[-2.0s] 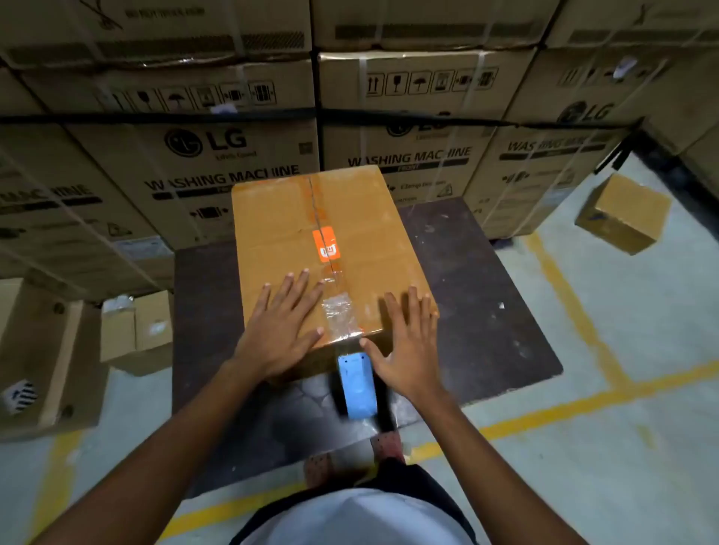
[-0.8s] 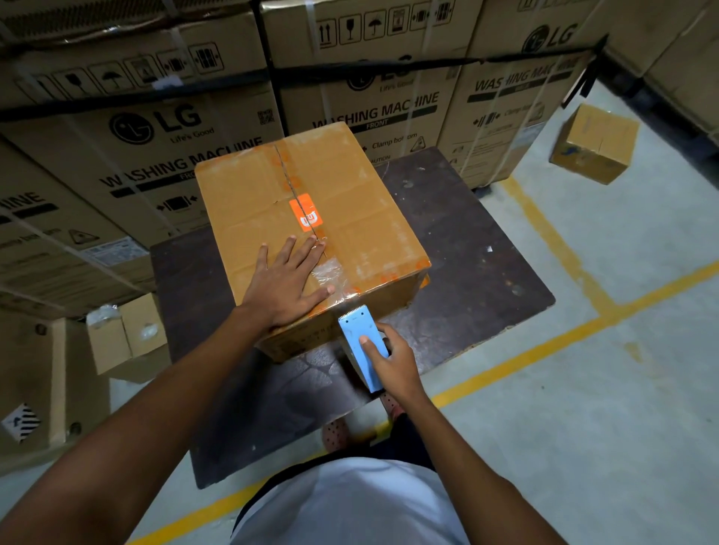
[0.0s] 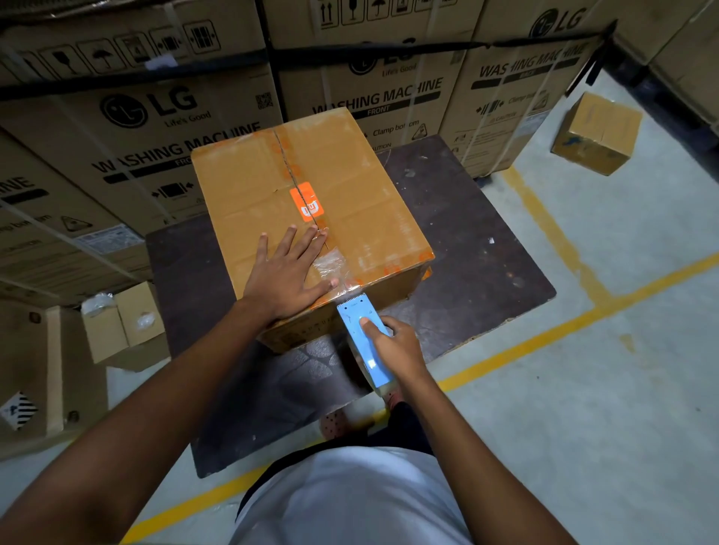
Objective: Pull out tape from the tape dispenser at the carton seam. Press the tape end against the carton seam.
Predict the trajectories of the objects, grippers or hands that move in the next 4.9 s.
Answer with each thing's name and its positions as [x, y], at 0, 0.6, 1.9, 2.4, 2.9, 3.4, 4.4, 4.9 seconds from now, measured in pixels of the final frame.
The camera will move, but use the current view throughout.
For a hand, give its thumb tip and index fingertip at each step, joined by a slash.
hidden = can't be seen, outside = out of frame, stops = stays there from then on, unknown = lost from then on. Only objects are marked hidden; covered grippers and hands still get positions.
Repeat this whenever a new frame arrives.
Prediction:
blue tape dispenser with clear tape roll: [365, 342] [362, 344] [401, 321] [374, 245] [327, 216] [329, 214] [322, 213] [322, 227]
left hand: [336, 277]/[322, 230] [336, 277]/[322, 230] [349, 283]/[321, 229] [304, 219]/[296, 179] [294, 179]/[292, 151] [283, 178]/[276, 155] [288, 160]/[288, 160] [299, 180]/[297, 182]
right hand: [366, 318]/[367, 321] [360, 320]/[357, 331] [381, 310]/[397, 297] [353, 238]/[369, 225] [323, 185]/[321, 188] [325, 179]/[311, 196] [328, 155]/[298, 194] [322, 182]/[313, 197]

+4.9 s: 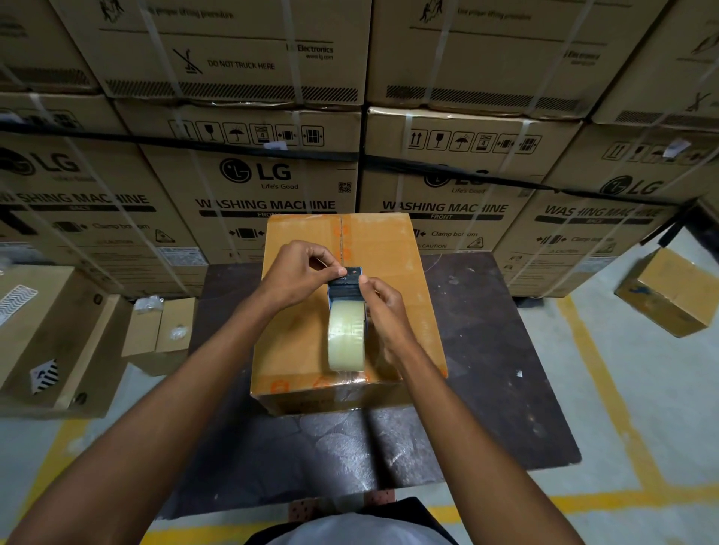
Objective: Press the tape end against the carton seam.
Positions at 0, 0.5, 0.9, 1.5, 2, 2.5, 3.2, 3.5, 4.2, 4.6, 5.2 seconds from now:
left hand: [342, 272]/[339, 274] [341, 279]/[340, 274] [337, 271]/[339, 272] [339, 270]/[340, 267] [335, 322]/[332, 299] [353, 326]/[359, 308] [359, 316]/[362, 302] [360, 333]/[362, 319] [335, 337]/[336, 319] [327, 271]/[326, 268] [332, 263]/[333, 264]
right hand: [361, 279]/[349, 288] [360, 281]/[356, 283] [370, 276]/[363, 279] [357, 264]/[357, 269] [357, 265]/[357, 269] [359, 258]/[357, 269] [349, 265]/[355, 267] [343, 263]/[351, 265] [338, 253]/[345, 252] [337, 254]/[345, 252] [349, 239]/[355, 252]

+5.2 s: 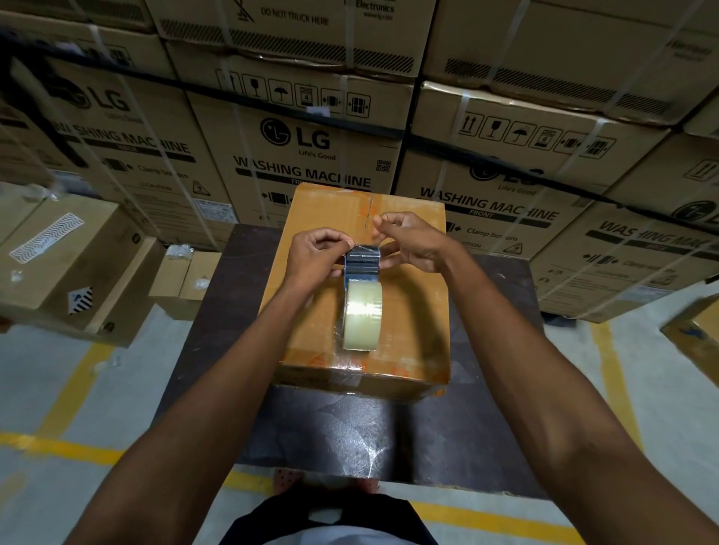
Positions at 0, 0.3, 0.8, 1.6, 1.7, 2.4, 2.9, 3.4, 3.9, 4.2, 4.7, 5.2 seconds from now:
left hand: [348, 243]/[349, 243] [350, 242]/[351, 242] [351, 243]/[352, 243] [348, 241]/[349, 243] [349, 242]/[349, 242] [352, 235]/[352, 233] [349, 232]/[350, 232] [350, 234]/[351, 232] [353, 235]/[355, 232] [350, 236]/[356, 229] [347, 237]/[353, 234] [352, 236]/[354, 236]
right hand: [371, 220]/[374, 235] [388, 228]/[393, 238] [400, 230]/[406, 230] [382, 243]/[381, 237] [381, 242]/[380, 238] [382, 240]/[381, 237] stops

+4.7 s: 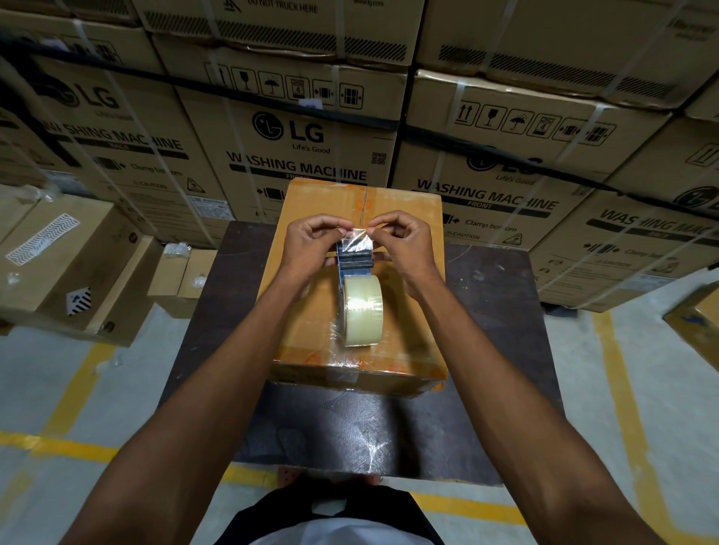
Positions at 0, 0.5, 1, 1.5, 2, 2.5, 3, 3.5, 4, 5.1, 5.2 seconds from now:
left hand: [340, 233]/[347, 229] [345, 231]/[348, 232] [344, 236]/[346, 232] [345, 237]/[345, 232] [347, 229]/[349, 232] [349, 229]/[351, 233] [347, 227]/[350, 231] [355, 230]/[356, 232] [352, 231]/[350, 233] [346, 226]/[349, 231] [346, 225]/[350, 231]
right hand: [373, 234]/[372, 228] [371, 233]/[374, 227] [371, 219]/[361, 232] [367, 230]/[364, 234] [380, 225]/[372, 236] [375, 224]/[371, 238] [376, 223]/[372, 239] [373, 224]/[370, 236] [373, 226]/[371, 238] [382, 257]/[383, 242] [375, 272]/[383, 254]

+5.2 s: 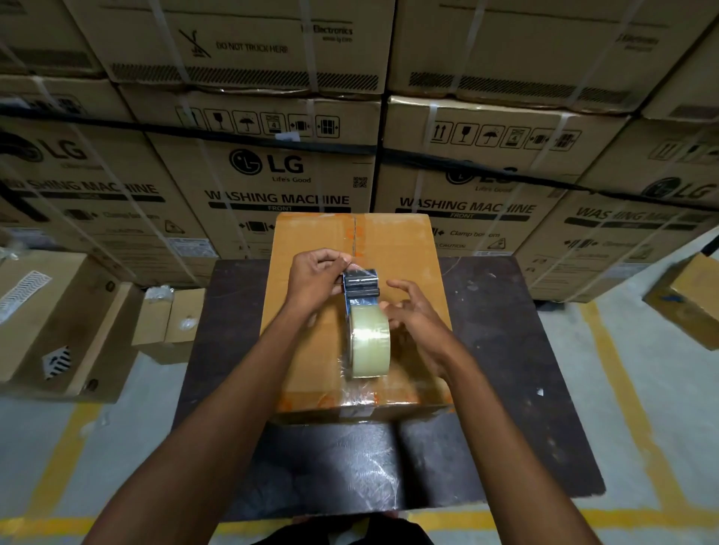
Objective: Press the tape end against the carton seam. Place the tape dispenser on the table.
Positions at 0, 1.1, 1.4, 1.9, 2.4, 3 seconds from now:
blue tape dispenser with clear tape roll: [367, 326] [496, 319] [486, 349] [459, 358] stops
left hand: [344, 260]/[348, 264] [443, 307]/[425, 269] [461, 321]/[437, 282] [452, 317]/[436, 282] stops
right hand: [380, 304]/[384, 283] [511, 318]/[505, 296] [494, 341]/[492, 328] [462, 338]/[457, 350] [465, 329]/[451, 345] [473, 325]/[459, 348]

